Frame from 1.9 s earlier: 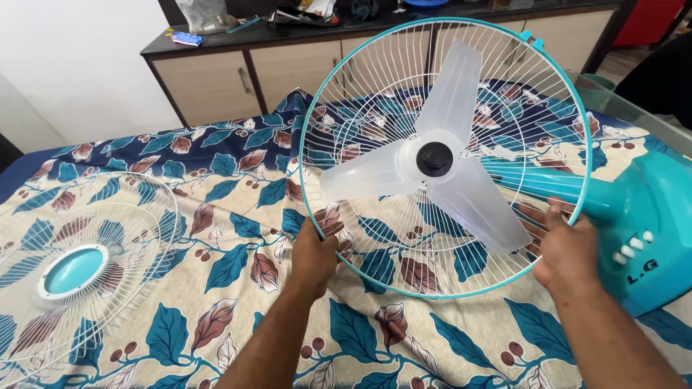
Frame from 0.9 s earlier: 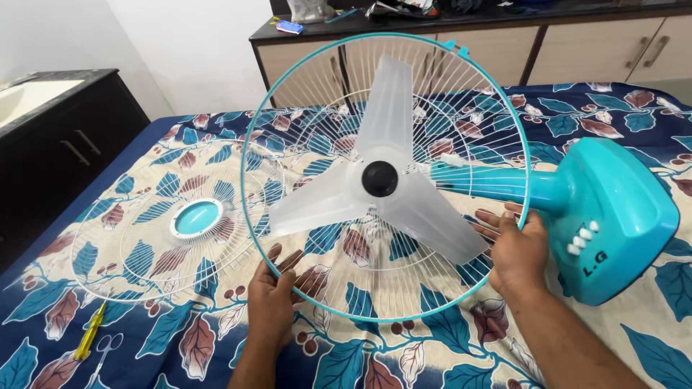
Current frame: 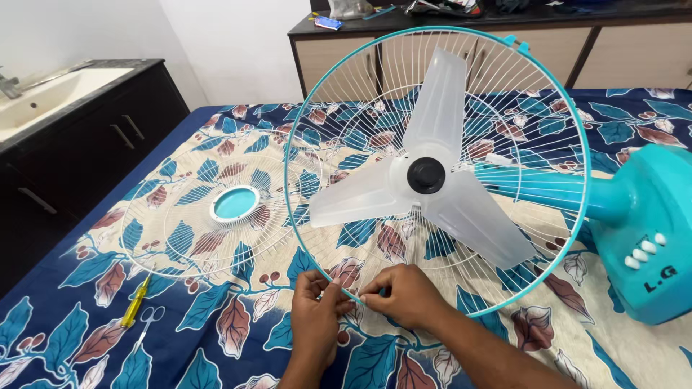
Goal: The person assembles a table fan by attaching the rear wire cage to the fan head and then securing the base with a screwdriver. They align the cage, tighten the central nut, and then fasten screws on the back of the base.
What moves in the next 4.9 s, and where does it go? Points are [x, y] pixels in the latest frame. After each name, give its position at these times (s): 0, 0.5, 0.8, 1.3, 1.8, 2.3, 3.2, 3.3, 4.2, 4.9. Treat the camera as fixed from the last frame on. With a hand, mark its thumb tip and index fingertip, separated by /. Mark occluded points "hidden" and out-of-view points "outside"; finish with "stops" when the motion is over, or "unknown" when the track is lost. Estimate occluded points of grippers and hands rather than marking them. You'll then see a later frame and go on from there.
turquoise table fan: [481, 184] [489, 185] [495, 183] stops
white front wire cage with turquoise cap: [235, 203] [235, 203] [235, 203] [225, 220] [115, 227] [256, 327] [437, 160] [436, 155] [432, 164] [432, 164]
left hand: [336, 280]/[329, 280] [339, 286]/[331, 288] [261, 269]/[279, 274] [200, 280]/[211, 284] outside/[145, 366] outside [372, 299]/[325, 270] [372, 280]/[312, 261] [342, 270]/[314, 260] [349, 270]/[311, 247]
right hand: [364, 301]/[364, 296] [366, 307]/[369, 304] [358, 320]/[358, 291] [353, 385]/[355, 364] outside/[374, 375] outside [556, 299]/[599, 260] [549, 286]/[599, 252] [529, 286]/[591, 257] [523, 294]/[589, 263]

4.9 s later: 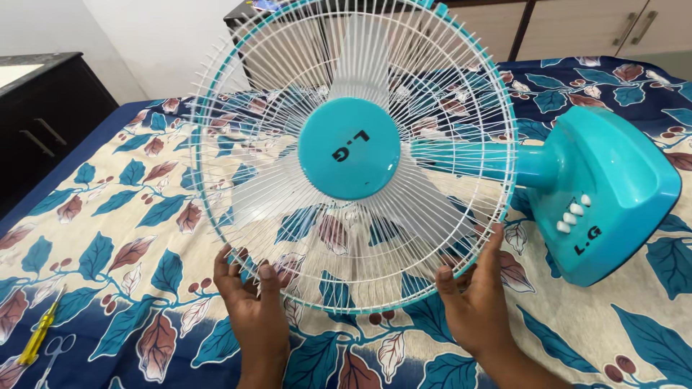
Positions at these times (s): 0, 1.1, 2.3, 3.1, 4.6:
turquoise table fan: [422, 157] [433, 161] [425, 168] [429, 167] [417, 173]
white front wire cage with turquoise cap: [348, 148] [358, 158] [361, 173] [361, 170] [355, 181]
left hand: [266, 264]/[228, 246] [246, 273]/[264, 259] [183, 204]/[219, 198] [209, 254]/[242, 239] [203, 253]/[219, 241]
right hand: [441, 268]/[503, 230] [491, 243]/[469, 225] [515, 134]/[491, 155] [521, 180]/[498, 189] [505, 166]/[543, 155]

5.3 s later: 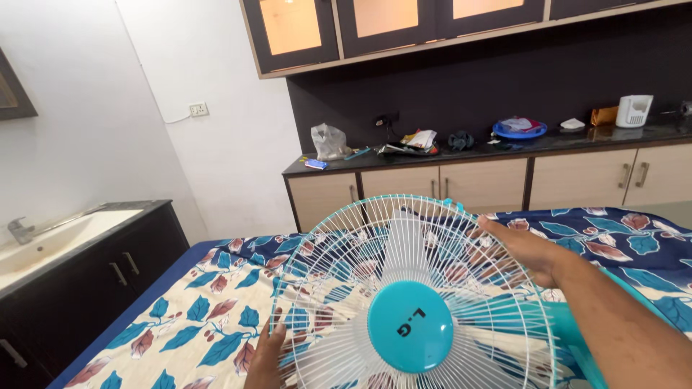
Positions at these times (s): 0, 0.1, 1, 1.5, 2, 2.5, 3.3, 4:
turquoise table fan: [460, 313] [459, 310] [452, 303] [457, 312] [465, 313] [455, 317] [460, 321] [445, 305]
white front wire cage with turquoise cap: [410, 325] [410, 324] [411, 314] [409, 323] [405, 318] [396, 318] [400, 319] [358, 288]
left hand: [280, 323]/[281, 311] [281, 321]/[282, 312] [290, 302]/[286, 297] [276, 328]/[275, 324] outside outside outside [301, 375]/[310, 376]
right hand: [482, 219]/[473, 239] [480, 217]/[469, 240] [431, 192]/[437, 205] [489, 234]/[489, 241] [541, 343]/[533, 334] outside outside/[504, 380] [459, 381]/[453, 387]

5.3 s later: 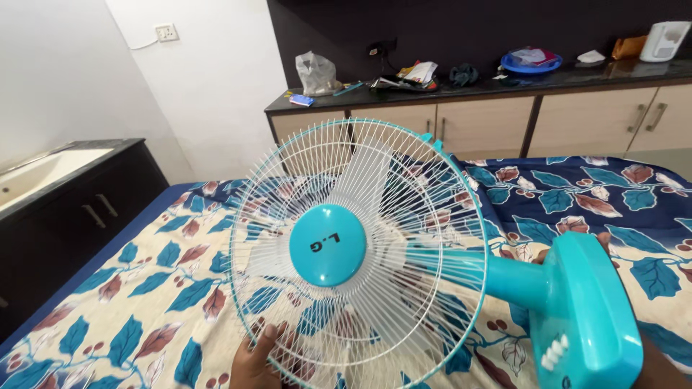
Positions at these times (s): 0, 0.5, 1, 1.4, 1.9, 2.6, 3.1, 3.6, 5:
turquoise table fan: [424, 261] [411, 237] [382, 242] [384, 243] [383, 245] [383, 245] [383, 245] [383, 245] [368, 242]
white front wire cage with turquoise cap: [328, 245] [308, 219] [295, 209] [294, 210] [293, 209] [293, 209] [293, 209] [293, 209] [285, 208]
yellow screwdriver: outside outside outside outside outside outside outside outside [536, 306]
left hand: [269, 325]/[272, 319] [247, 291]/[253, 286] [233, 274]/[244, 269] [239, 282]/[242, 270] [265, 325]/[243, 314] outside outside outside outside/[367, 374]
right hand: [599, 225]/[548, 236] [611, 209]/[545, 224] [560, 269]/[504, 270] [553, 267]/[513, 260] [526, 312]/[544, 301] [585, 364]/[627, 333] [496, 351]/[514, 305] outside/[411, 388] [496, 320]/[507, 301]

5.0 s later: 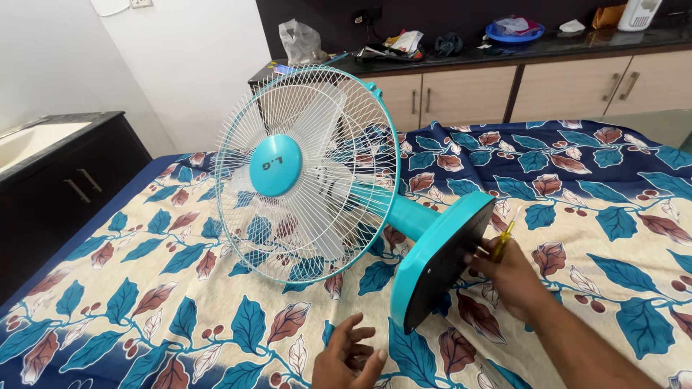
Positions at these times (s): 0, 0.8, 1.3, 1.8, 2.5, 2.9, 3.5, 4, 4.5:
turquoise table fan: [355, 197] [350, 207] [349, 203] [346, 206] [343, 213] [343, 213] [343, 213] [339, 216] [339, 219]
white front wire cage with turquoise cap: [275, 165] [270, 166] [268, 162] [267, 163] [263, 175] stops
yellow screwdriver: [504, 239] [483, 282] [489, 287] [502, 273] [604, 285] [679, 334] outside outside outside
left hand: [379, 350]/[355, 314] [365, 341]/[333, 322] [349, 336]/[333, 313] [310, 335]/[320, 316] outside/[208, 377] outside [332, 374]/[310, 331] [345, 386]/[330, 340] outside/[340, 344]
right hand: [471, 262]/[481, 245] [438, 294]/[471, 280] [459, 289]/[473, 282] [489, 273]/[473, 280] [559, 300]/[589, 291] [633, 334]/[678, 332] outside outside outside

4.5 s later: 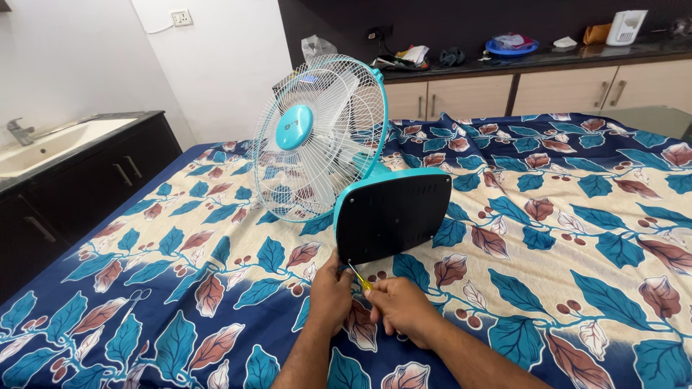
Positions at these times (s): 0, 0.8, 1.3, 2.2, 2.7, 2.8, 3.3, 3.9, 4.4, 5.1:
left hand: [352, 270]/[347, 242] [352, 270]/[342, 246] [351, 269]/[341, 246] [359, 262]/[346, 242] [358, 267]/[346, 247] [358, 267]/[348, 246] [364, 270]/[350, 243] [361, 271]/[336, 245] [363, 271]/[330, 249] [359, 271]/[326, 245]
right hand: [366, 291]/[367, 307] [376, 274]/[367, 293] [363, 275]/[369, 286] [365, 284]/[368, 288] [381, 284]/[367, 290] [378, 288]/[367, 289] [363, 300]/[365, 296] [361, 302]/[366, 295] [362, 305]/[375, 284] [364, 303]/[373, 287]

